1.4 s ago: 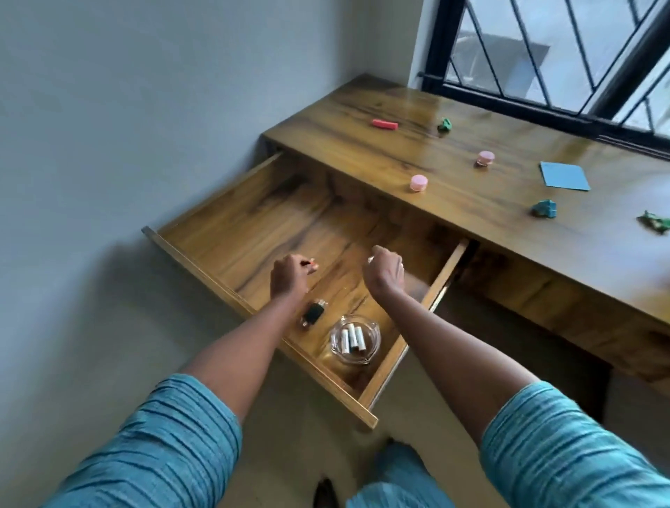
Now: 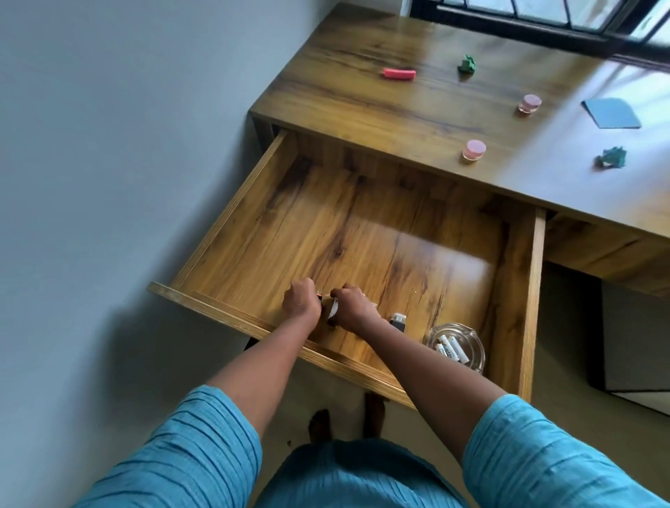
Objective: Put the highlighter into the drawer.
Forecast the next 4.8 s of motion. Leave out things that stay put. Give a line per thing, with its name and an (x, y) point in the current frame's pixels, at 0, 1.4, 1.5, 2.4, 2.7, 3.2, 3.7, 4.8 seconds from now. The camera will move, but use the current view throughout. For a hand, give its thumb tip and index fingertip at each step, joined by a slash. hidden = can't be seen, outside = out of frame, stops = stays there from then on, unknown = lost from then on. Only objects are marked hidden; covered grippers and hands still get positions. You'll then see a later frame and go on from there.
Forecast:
lime green highlighter: hidden outside outside outside outside outside (546, 141) (432, 108)
left hand: (308, 294)/(306, 293) (635, 276)/(617, 272) (665, 275)/(646, 270) outside outside (591, 197)/(573, 196) (443, 132)/(435, 131) (391, 79)/(390, 76)
right hand: (330, 313)/(330, 293) (661, 281)/(655, 268) outside outside outside (628, 199)/(614, 189) (527, 163)/(512, 151) (433, 138)/(432, 123)

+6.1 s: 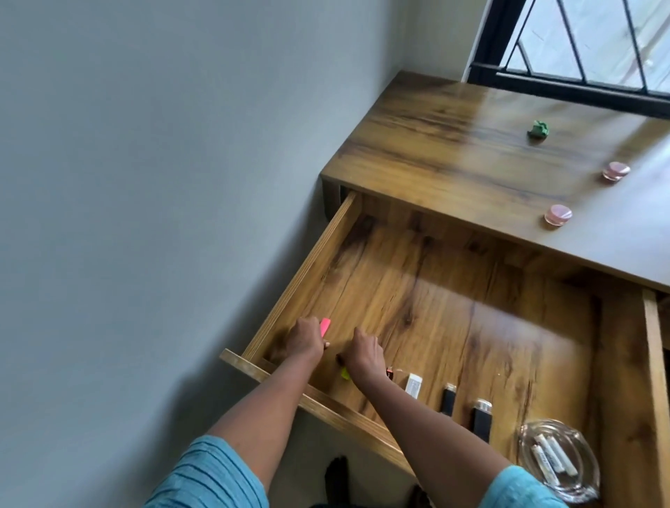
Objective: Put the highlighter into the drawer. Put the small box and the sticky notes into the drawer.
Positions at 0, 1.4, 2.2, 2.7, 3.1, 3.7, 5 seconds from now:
lime green highlighter: (345, 372) hidden hidden hidden (348, 353) stops
small round pink box: (558, 215) (558, 215) (548, 206) (552, 229) (525, 318) (512, 364) (511, 361)
small round pink box: (616, 171) (616, 171) (608, 195) (603, 212) (565, 298) (555, 373) (562, 381)
left hand: (326, 339)/(314, 330) (558, 226)/(545, 197) (563, 213)/(560, 188) (559, 240)/(560, 216) (535, 319)/(536, 298) (522, 376)/(519, 344) (665, 197)/(652, 180)
right hand: (345, 352)/(354, 334) (620, 242)/(627, 235) (590, 205)/(590, 175) (612, 223)/(596, 216) (569, 328)/(557, 309) (565, 377)/(562, 355) outside

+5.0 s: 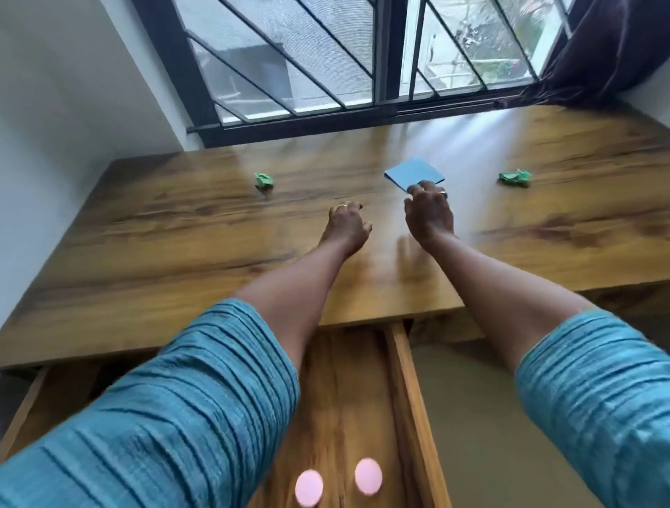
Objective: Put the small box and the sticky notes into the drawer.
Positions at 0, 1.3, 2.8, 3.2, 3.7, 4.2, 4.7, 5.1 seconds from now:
blue sticky notes: (415, 174) (342, 230) (234, 489) outside outside stops
wooden drawer: (309, 440) (309, 440) (309, 440) (309, 440) (309, 440) (272, 446) (268, 396) (272, 362)
left hand: (368, 220)/(357, 204) (323, 247)/(322, 233) (211, 498)/(202, 449) outside/(212, 483) outside outside outside (162, 449)/(86, 478)
right hand: (415, 196)/(414, 191) (361, 227)/(362, 222) (264, 486)/(271, 470) outside/(250, 498) outside outside outside (206, 504)/(200, 498)

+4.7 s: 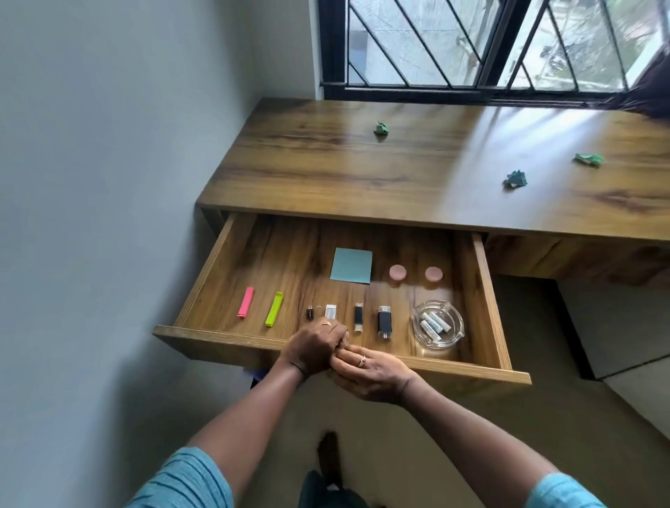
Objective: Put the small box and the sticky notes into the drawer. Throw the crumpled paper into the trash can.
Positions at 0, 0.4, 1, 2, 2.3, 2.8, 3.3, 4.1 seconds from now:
wooden drawer: (343, 295) (351, 270) (349, 265) (345, 247) stops
crumpled blue paper: (515, 180) (515, 180) (515, 180) (515, 180) (515, 180) (515, 180) (521, 174) (350, 211)
elongated crumpled green paper: (588, 159) (588, 159) (588, 159) (588, 159) (588, 159) (588, 159) (573, 158) hidden
left hand: (341, 334)/(340, 341) (318, 265)/(273, 268) (306, 235)/(279, 252) (317, 211)/(293, 227) (392, 181)/(367, 169) (526, 174)/(514, 161) (525, 176)/(520, 169) (354, 211)/(348, 204)
right hand: (337, 371)/(329, 371) (344, 297)/(336, 298) (368, 291)/(355, 281) (367, 257)/(358, 253) (406, 232)/(404, 238) (561, 182)/(559, 179) (580, 159)/(574, 160) (358, 213)/(355, 206)

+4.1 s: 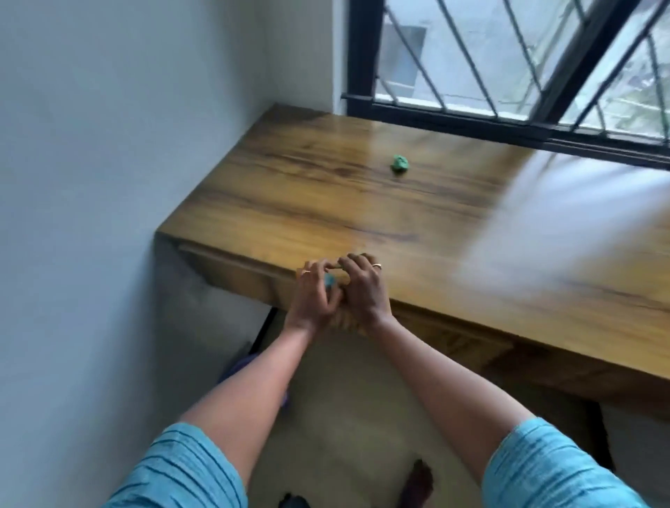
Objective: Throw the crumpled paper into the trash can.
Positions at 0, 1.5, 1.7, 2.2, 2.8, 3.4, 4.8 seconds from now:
crumpled blue paper: (329, 280) hidden hidden hidden hidden hidden (211, 412)
crumpled green paper ball: (400, 163) (400, 163) (400, 163) (400, 163) (382, 160) (232, 228) (227, 402)
left hand: (333, 282)/(330, 268) (212, 377)/(207, 364) (207, 329)/(208, 311) (325, 192)/(324, 168) (372, 168)/(368, 160) (228, 253)/(221, 236) (251, 426)/(252, 414)
right hand: (339, 283)/(338, 272) (253, 357)/(249, 350) (244, 319)/(241, 312) (374, 206)/(366, 189) (381, 163)/(379, 164) (241, 260)/(232, 246) (273, 400)/(256, 397)

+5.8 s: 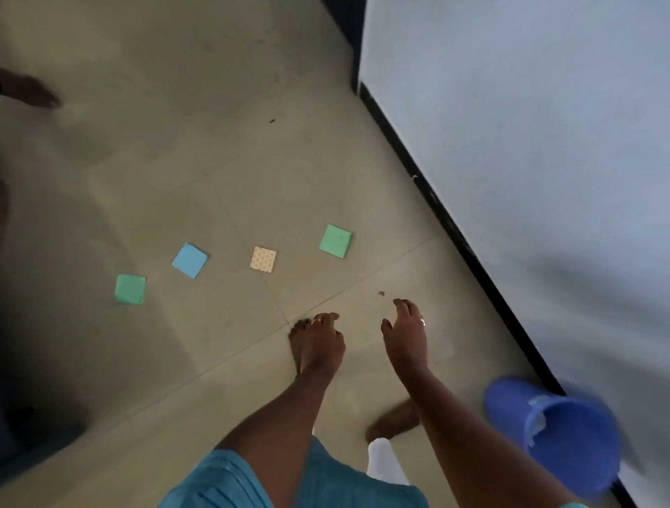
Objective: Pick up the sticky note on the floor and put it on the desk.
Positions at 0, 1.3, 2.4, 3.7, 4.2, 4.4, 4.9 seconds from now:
yellow sticky note pad with patterned back: (263, 260) (268, 261) (496, 302) hidden hidden hidden hidden
green sticky note pad: (335, 241) (334, 244) (613, 433) hidden hidden hidden hidden
left hand: (331, 332)/(337, 315) (264, 257)/(252, 261) (485, 320)/(477, 308) unknown
right hand: (387, 322)/(396, 300) (338, 240)/(344, 237) (633, 481)/(645, 468) unknown

